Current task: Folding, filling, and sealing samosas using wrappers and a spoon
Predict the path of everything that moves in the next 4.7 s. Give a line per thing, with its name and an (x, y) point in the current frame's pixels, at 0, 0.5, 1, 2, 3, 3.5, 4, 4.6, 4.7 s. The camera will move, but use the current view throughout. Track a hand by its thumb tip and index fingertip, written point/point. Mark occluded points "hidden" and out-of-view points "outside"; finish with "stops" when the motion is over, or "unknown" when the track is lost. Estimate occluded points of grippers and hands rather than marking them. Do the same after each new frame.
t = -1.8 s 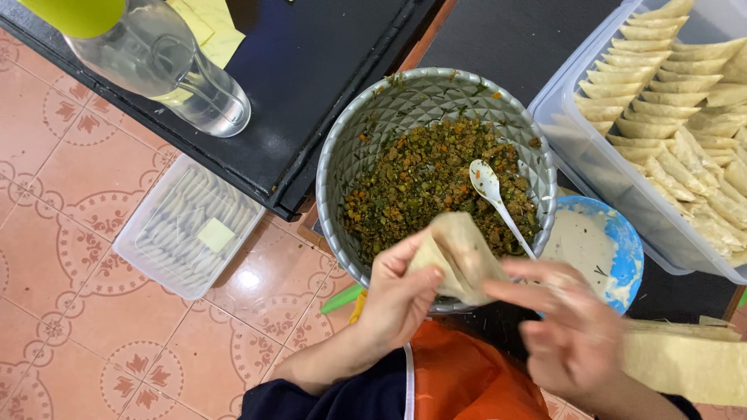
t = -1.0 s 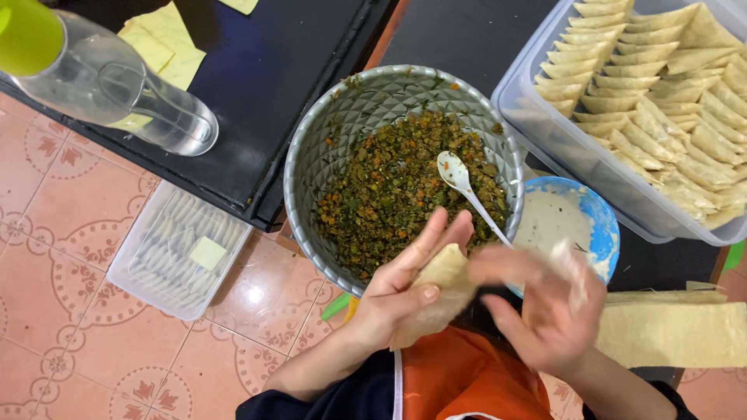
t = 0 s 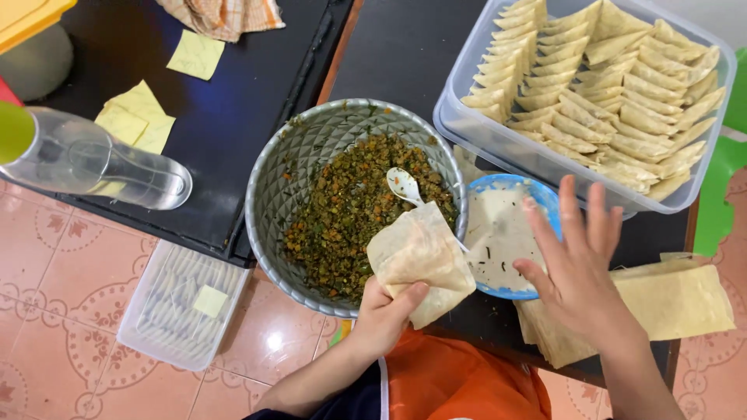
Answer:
folded triangular samosa: (420, 264) (439, 274) (465, 370) (482, 291) (492, 288) (492, 285) (482, 277) (624, 83) (600, 88)
left hand: (424, 289)/(430, 270) (429, 286)/(435, 263) (428, 309)/(444, 299) (481, 310)/(495, 296) (503, 314)/(502, 264) (501, 300)/(504, 262) (487, 284)/(488, 231) (439, 255)/(442, 218) (431, 253)/(440, 225)
right hand: (515, 262)/(516, 211) (518, 283)/(538, 227) (496, 339)/(475, 293) (529, 301)/(574, 259) (525, 274)/(498, 262) (555, 314)/(566, 280) (495, 321)/(478, 295) (647, 95)/(699, 74) (625, 94)/(658, 66)

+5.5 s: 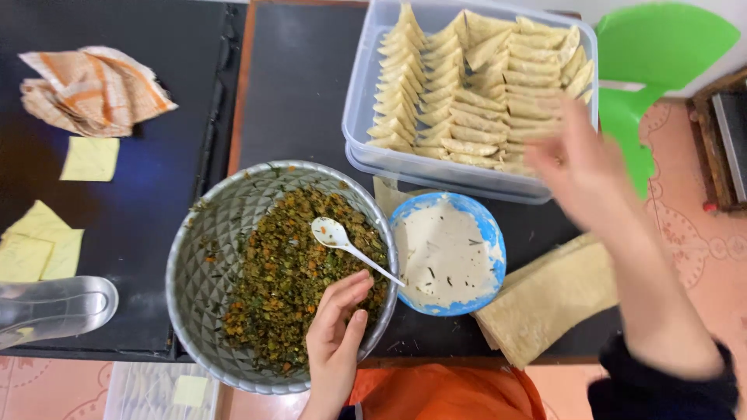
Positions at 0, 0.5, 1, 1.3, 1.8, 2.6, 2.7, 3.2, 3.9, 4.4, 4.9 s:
thin pastry samosa wrapper: (554, 294) (554, 294) (746, 293) (475, 367) (456, 332) (468, 339) (460, 332) (423, 295) (434, 322) (386, 353) (250, 317)
white plastic spoon: (349, 246) (349, 246) (349, 246) (349, 246) (349, 246) (349, 246) (349, 246) (349, 246) (349, 246) (349, 246) (314, 280)
left hand: (362, 308)/(373, 286) (518, 363)/(530, 344) (524, 367)/(531, 344) (513, 384)/(528, 363) (435, 371)/(434, 343) (395, 343)/(385, 303) (391, 347)/(373, 311) (375, 313)/(391, 303) (389, 342)/(396, 301) outside/(321, 351) (216, 367)/(166, 345)
right hand: (524, 168)/(539, 125) (549, 341)/(565, 301) outside (567, 379)/(565, 333) (517, 336)/(531, 253) (489, 339)/(459, 277) (451, 348)/(452, 264) (443, 294)/(466, 252) (444, 318)/(466, 265) (358, 277)/(347, 233) (328, 267)/(305, 267)

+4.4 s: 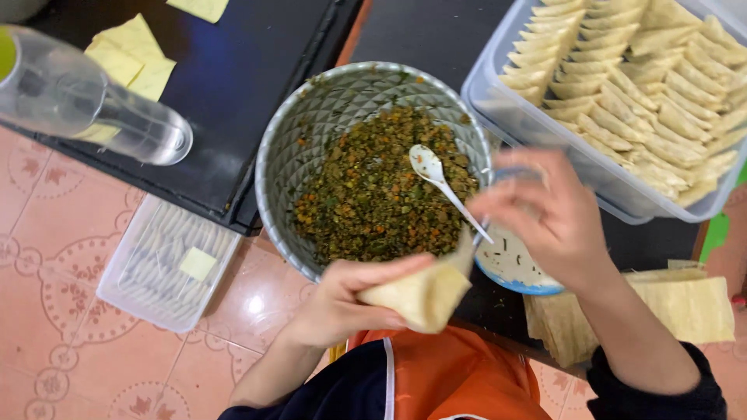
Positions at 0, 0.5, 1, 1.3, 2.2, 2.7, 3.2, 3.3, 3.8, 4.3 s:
thin pastry samosa wrapper: (425, 294) (281, 208) (287, 208) (289, 210) (361, 220) (373, 224) (375, 225) (373, 223) (379, 230) (385, 241)
white plastic spoon: (441, 183) (407, 195) (394, 187) (380, 207) (446, 196) (462, 220) (494, 193) (473, 221) (470, 216) (393, 187)
left hand: (405, 325)/(413, 259) (289, 237)/(243, 197) (289, 240)/(252, 201) (293, 240)/(249, 201) (368, 245)/(336, 197) (374, 255)/(347, 206) (381, 261)/(349, 217) (381, 263)/(349, 216) (386, 265)/(355, 225) (391, 277)/(368, 228)
right hand: (478, 203)/(491, 154) (433, 186)/(410, 177) (424, 179)/(403, 160) (395, 197)/(370, 184) (455, 196)/(459, 174) (475, 234)/(467, 219) (496, 212)/(495, 206) (481, 237)/(476, 237) (479, 229)/(490, 243) (439, 255)/(438, 186)

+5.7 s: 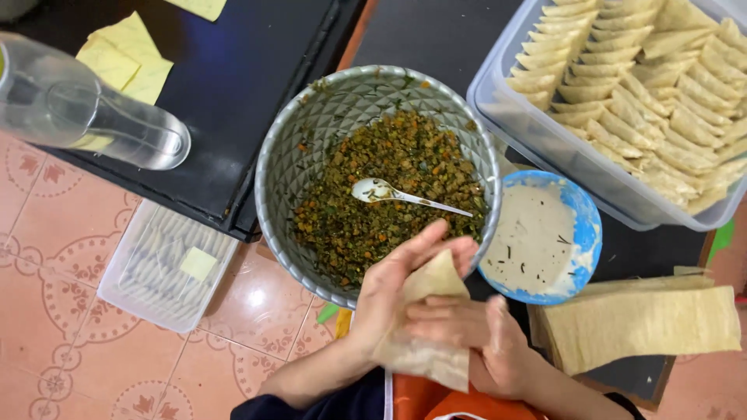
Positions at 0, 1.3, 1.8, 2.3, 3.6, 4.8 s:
thin pastry samosa wrapper: (430, 317) (471, 270) (491, 281) (540, 338) (507, 278) (685, 114)
left hand: (423, 276)/(441, 226) (459, 295)/(465, 268) (465, 293)/(477, 266) (510, 369)/(547, 341) (521, 299)/(521, 251) (475, 258)/(483, 207)
right hand: (483, 327)/(429, 323) (574, 285)/(585, 226) (538, 324)/(582, 253) (575, 363)/(591, 293) (603, 302)/(549, 286) (725, 130)/outside

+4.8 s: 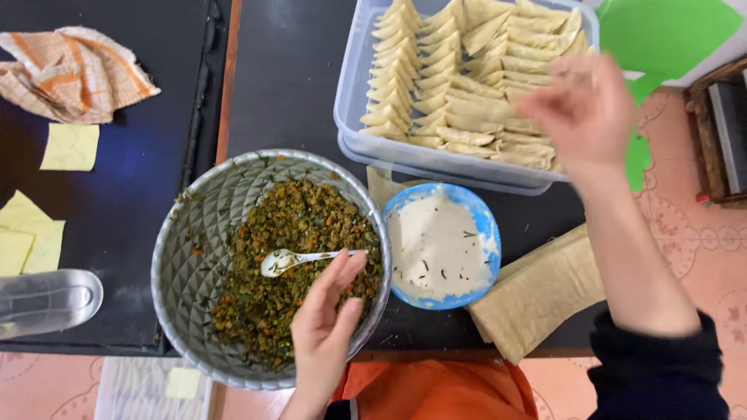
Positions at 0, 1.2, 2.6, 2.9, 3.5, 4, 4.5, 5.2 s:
thin pastry samosa wrapper: (481, 111) (481, 75) hidden hidden hidden hidden hidden hidden
thin pastry samosa wrapper: (549, 289) (549, 289) (549, 289) outside (550, 389) (492, 338) (437, 395) (357, 350)
left hand: (359, 302)/(346, 255) (356, 297)/(366, 272) (518, 343)/(517, 336) (517, 341)/(518, 339) (464, 368)/(482, 335) (429, 349)/(426, 317) (392, 383)/(381, 319) (357, 311)/(368, 284)
right hand: (516, 111)/(544, 83) (529, 116)/(538, 46) (579, 318)/(567, 296) (713, 319)/(729, 311) (548, 316)/(554, 286) (477, 340)/(481, 237) (459, 335)/(475, 266) (444, 329)/(463, 330)

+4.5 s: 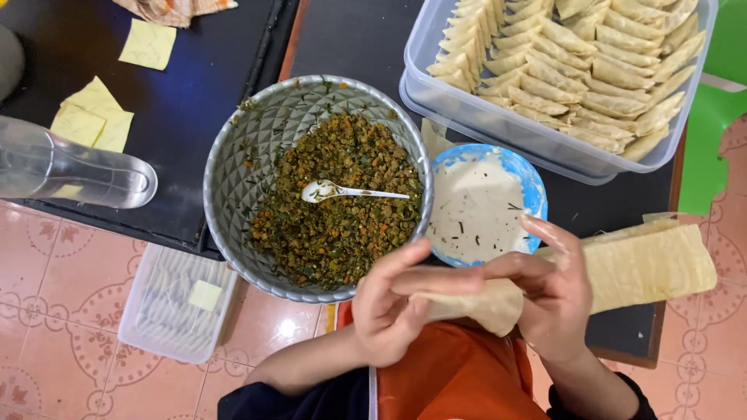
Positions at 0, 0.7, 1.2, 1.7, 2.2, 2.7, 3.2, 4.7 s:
thin pastry samosa wrapper: (479, 303) (439, 258) (435, 320) (241, 235) (258, 232) (322, 226) (303, 232) (370, 247)
white plastic spoon: (344, 191) (344, 191) (344, 191) (329, 181) (312, 218) (348, 173) (382, 197) (330, 199)
left hand: (423, 300)/(425, 238) (396, 237)/(411, 214) (377, 339)/(405, 286) (219, 281)/(168, 250) (216, 267)/(176, 239) (270, 256)/(240, 220) (260, 255)/(235, 222) (329, 286)/(327, 232)
right hand: (492, 287)/(524, 223) (479, 275)/(501, 275) (432, 286)/(421, 280) (339, 183)/(310, 166) (314, 211)/(290, 198) (355, 177)/(348, 145) (395, 198)/(390, 174) (340, 285)/(330, 282)

